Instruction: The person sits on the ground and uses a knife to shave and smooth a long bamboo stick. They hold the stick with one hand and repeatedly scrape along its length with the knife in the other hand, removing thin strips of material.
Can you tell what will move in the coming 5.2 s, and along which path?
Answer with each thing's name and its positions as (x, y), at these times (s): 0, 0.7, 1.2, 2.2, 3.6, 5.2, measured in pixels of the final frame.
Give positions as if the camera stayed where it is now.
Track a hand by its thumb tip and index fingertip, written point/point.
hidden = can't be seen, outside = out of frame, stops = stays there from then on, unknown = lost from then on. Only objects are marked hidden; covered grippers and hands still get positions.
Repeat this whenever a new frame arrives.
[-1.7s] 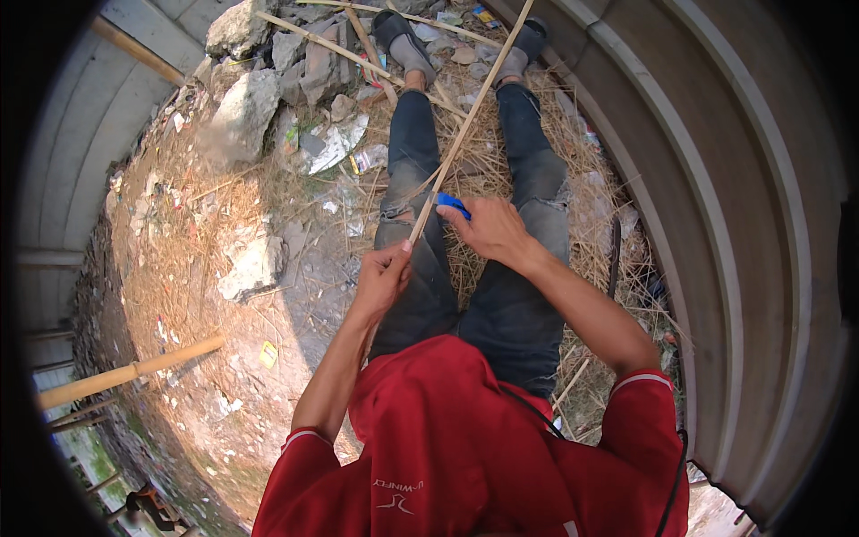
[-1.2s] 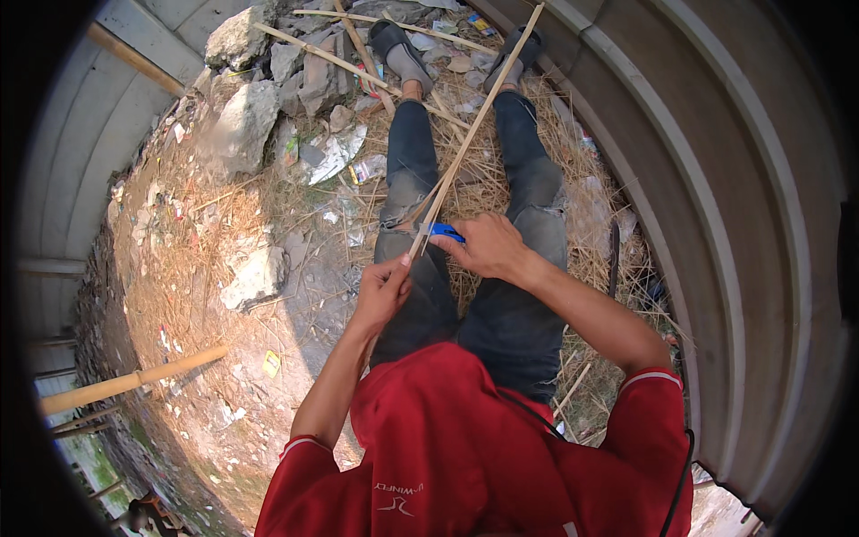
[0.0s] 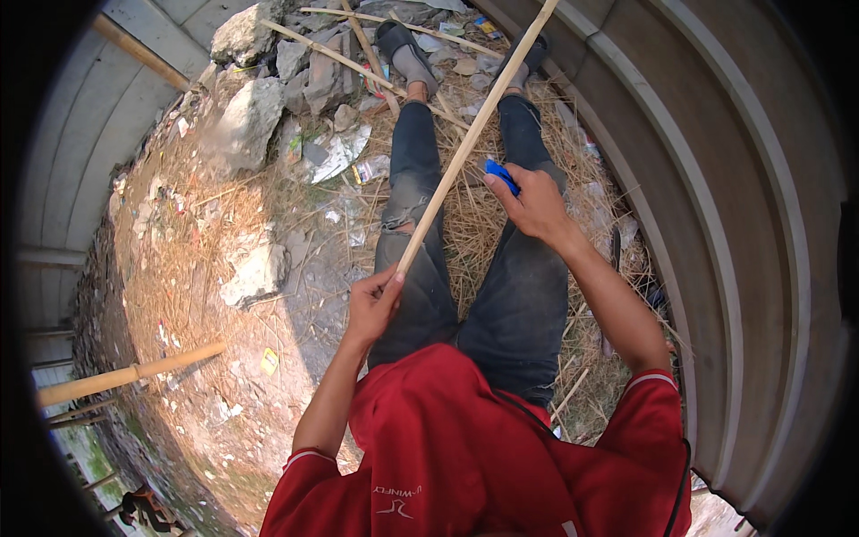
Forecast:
long flat bamboo stick: (467, 144) (476, 228) (478, 217) (477, 149) (466, 215) (449, 191)
blue utility knife: (505, 177) (583, 132) (584, 137) (473, 199) (563, 137) (525, 143)
left hand: (399, 275)/(405, 263) (398, 329)/(390, 317) (391, 327)/(391, 315) (418, 265)/(414, 251) (396, 314)/(396, 301) (384, 240)/(375, 224)
right hand: (487, 180)/(506, 191) (573, 124)/(587, 147) (570, 132)/(581, 145) (449, 208)/(462, 208) (552, 135)/(563, 145) (493, 131)/(499, 144)

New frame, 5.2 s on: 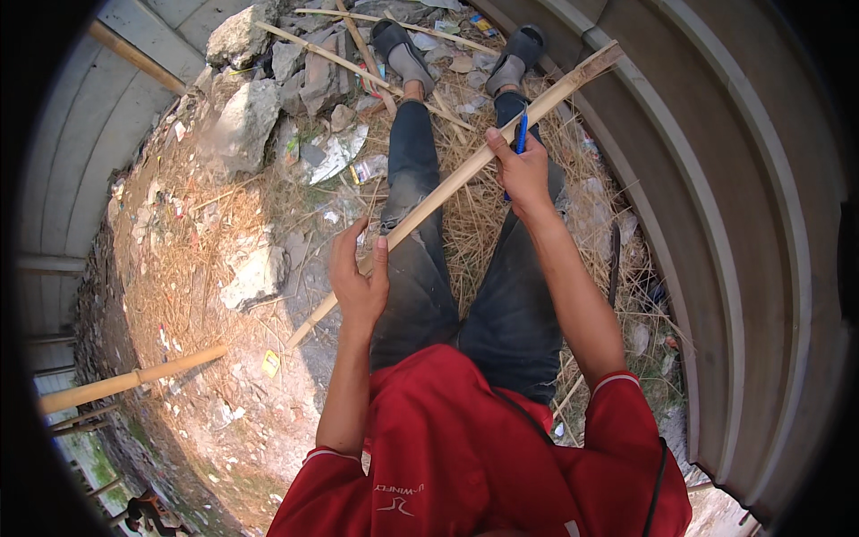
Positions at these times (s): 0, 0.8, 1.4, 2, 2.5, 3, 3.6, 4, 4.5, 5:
long flat bamboo stick: (446, 189) (425, 217) (416, 259) (406, 258) (382, 265) (410, 245) (413, 243) (412, 277) (419, 258) (421, 281)
blue utility knife: (521, 140) (475, 168) (497, 173) (498, 165) (604, 140) (449, 247) (434, 260) (492, 187) (437, 264) (529, 168)
left hand: (382, 240)/(372, 225) (411, 245)/(416, 242) (406, 268)/(405, 264) (394, 274)/(393, 271) (370, 289)/(371, 287) (406, 263)/(401, 270) (408, 264)/(409, 275) (406, 287)/(406, 306) (412, 274)/(410, 291) (406, 299)/(401, 320)
right hand: (488, 129)/(495, 142) (462, 175)/(472, 192) (487, 167)/(504, 181) (476, 180)/(492, 187) (599, 139)/(600, 158) (436, 251)/(459, 256) (422, 272)/(445, 265) (470, 201)/(488, 215) (430, 270)/(456, 271) (515, 167)/(529, 191)

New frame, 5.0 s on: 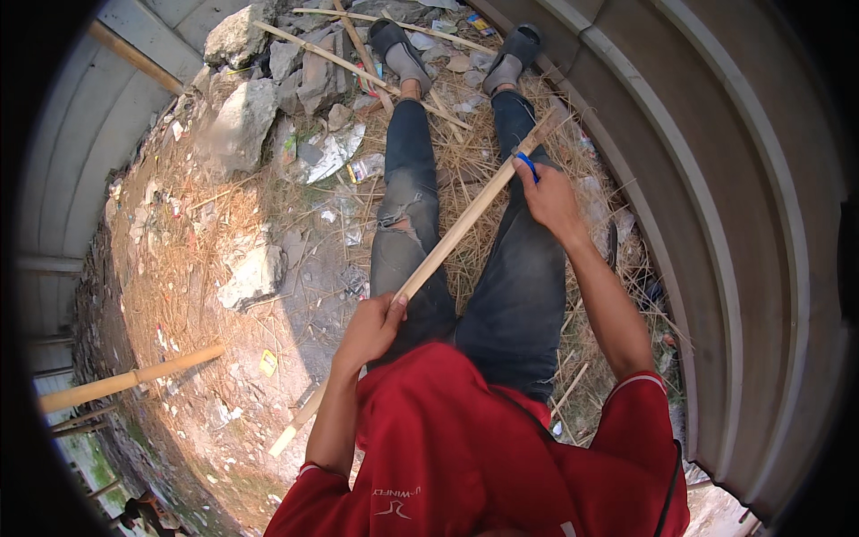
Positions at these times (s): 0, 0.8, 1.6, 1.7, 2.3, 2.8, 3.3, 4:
long flat bamboo stick: (419, 277) (409, 235) (412, 237) (408, 271) (417, 245) (411, 277) (407, 277) (395, 276)
blue utility knife: (528, 165) (513, 183) (443, 226) (559, 137) (459, 232) (504, 167) (522, 144) (521, 145)
left hand: (404, 295)/(398, 316) (389, 261)/(401, 261) (404, 255)/(404, 246) (397, 284)/(399, 276) (406, 261)/(414, 254) (406, 283)/(405, 275) (391, 299)/(398, 291) (379, 295)/(387, 295)
right hand: (514, 164)/(528, 188) (501, 180)/(513, 201) (454, 211)/(479, 217) (538, 143)/(551, 163) (451, 238)/(474, 243) (492, 169)/(511, 181) (514, 143)/(527, 164) (509, 145)/(514, 133)

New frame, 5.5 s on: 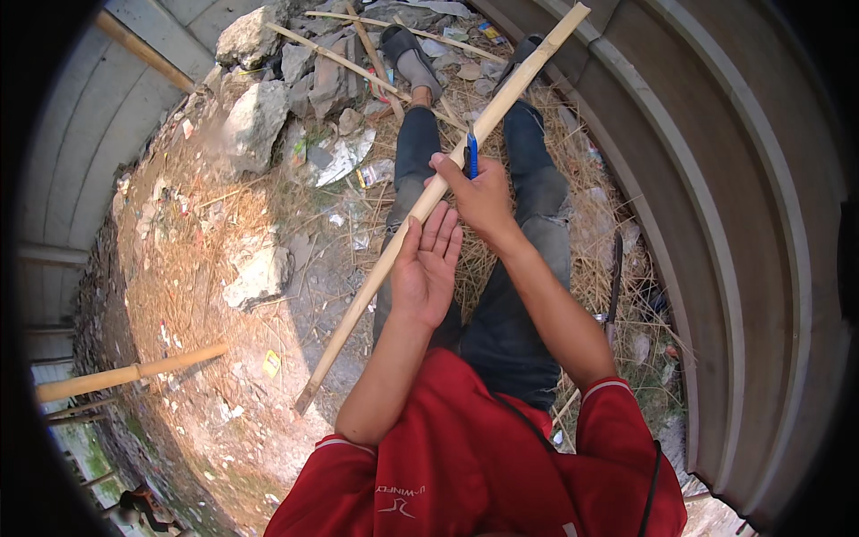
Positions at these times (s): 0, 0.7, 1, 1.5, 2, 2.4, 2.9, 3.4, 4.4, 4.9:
long flat bamboo stick: (424, 205) (433, 195) (430, 185) (440, 233) (437, 259) (399, 236) (412, 248) stops
blue utility knife: (472, 157) (457, 152) (431, 259) (463, 225) (571, 132) (610, 177) (606, 326) (603, 333) (609, 328) (622, 325)
left hand: (412, 222)/(434, 208) (409, 284)/(401, 264) (407, 269)/(410, 255) (408, 305)/(404, 295) (386, 335)/(382, 321) (373, 317)/(366, 304) (388, 302)/(376, 290) stops
right hand: (435, 160)/(433, 166) (447, 161)/(453, 176) (422, 265)/(448, 261) (453, 228)/(474, 232) (561, 130)/(568, 148) (600, 173)/(605, 188) (595, 329)/(602, 328) (594, 328)/(599, 335) (615, 307)/(612, 307) (619, 315)/(614, 319)

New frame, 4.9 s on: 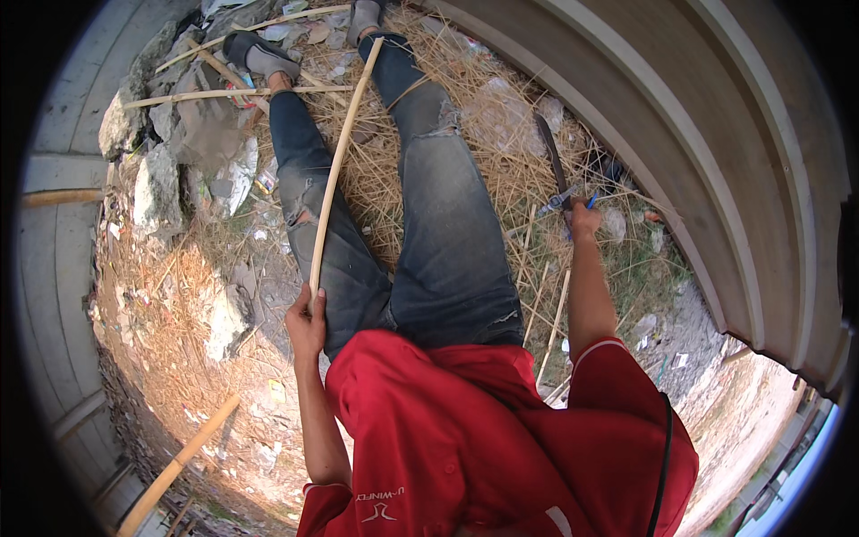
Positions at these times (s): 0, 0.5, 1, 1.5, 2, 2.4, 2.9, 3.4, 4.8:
long flat bamboo stick: (322, 228) (321, 227) (323, 229) (324, 228) (324, 227) (325, 229) (348, 204) (356, 190) (369, 206)
blue utility knife: (588, 207) (576, 212) (561, 199) (574, 187) (561, 181) (571, 175) (528, 176) (364, 247) (443, 48)
small digital watch: (553, 203) (553, 203) (553, 203) (555, 167) (537, 161) (542, 165) (539, 186) (534, 214) (534, 214)
left hand: (322, 292)/(306, 285) (321, 291)/(307, 285) (322, 292)/(308, 285) (323, 291)/(310, 284) (322, 291)/(309, 284) (323, 292)/(310, 284) (340, 274)/(336, 261) (348, 261)/(351, 250) (347, 306)/(348, 294)
right hand: (579, 197)/(577, 203) (568, 206)/(568, 217) (561, 209)/(559, 193) (555, 178)/(557, 174) (539, 172)/(543, 167) (549, 174)/(552, 169) (508, 178)/(515, 183) (359, 254)/(374, 238) (433, 49)/(454, 64)

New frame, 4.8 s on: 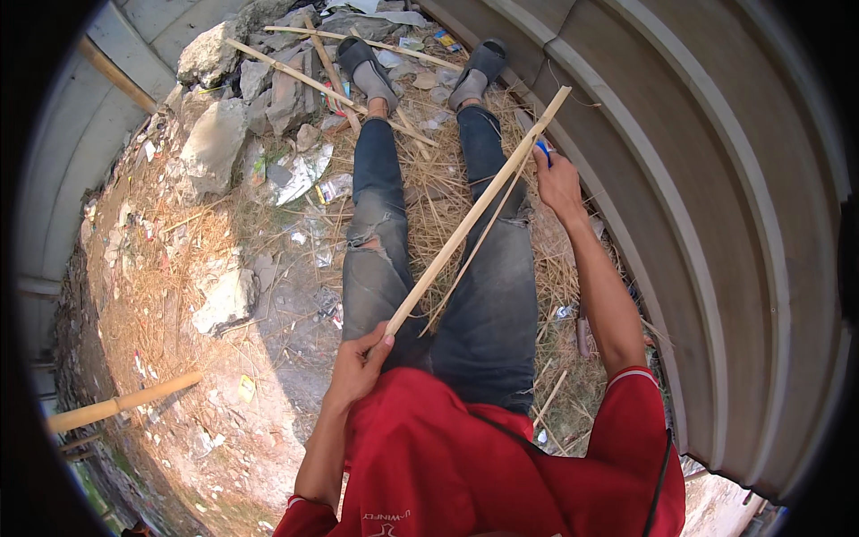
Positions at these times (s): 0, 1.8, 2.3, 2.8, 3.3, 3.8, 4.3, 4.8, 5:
long flat bamboo stick: (440, 260) (409, 216) (411, 236) (388, 257) (414, 260) (409, 269) (414, 251) (381, 274) (381, 271)
blue utility knife: (544, 152) (418, 258) (427, 256) (587, 140) (561, 98) (606, 105) (544, 126) (469, 194) (444, 212)
left hand: (388, 340)/(387, 329) (395, 284)/(385, 262) (392, 302)/(383, 288) (361, 344)/(359, 336) (370, 341)/(364, 329) (366, 351)/(359, 340) (385, 323)/(373, 294) (391, 260)/(398, 265) (396, 253)/(401, 262)
right hand: (539, 151)/(545, 167) (422, 248)/(442, 246) (427, 250)/(444, 242) (579, 138)/(576, 148) (534, 86)/(546, 76) (587, 80)/(586, 84) (514, 101)/(509, 110) (443, 195)/(462, 204) (431, 217)/(454, 223)

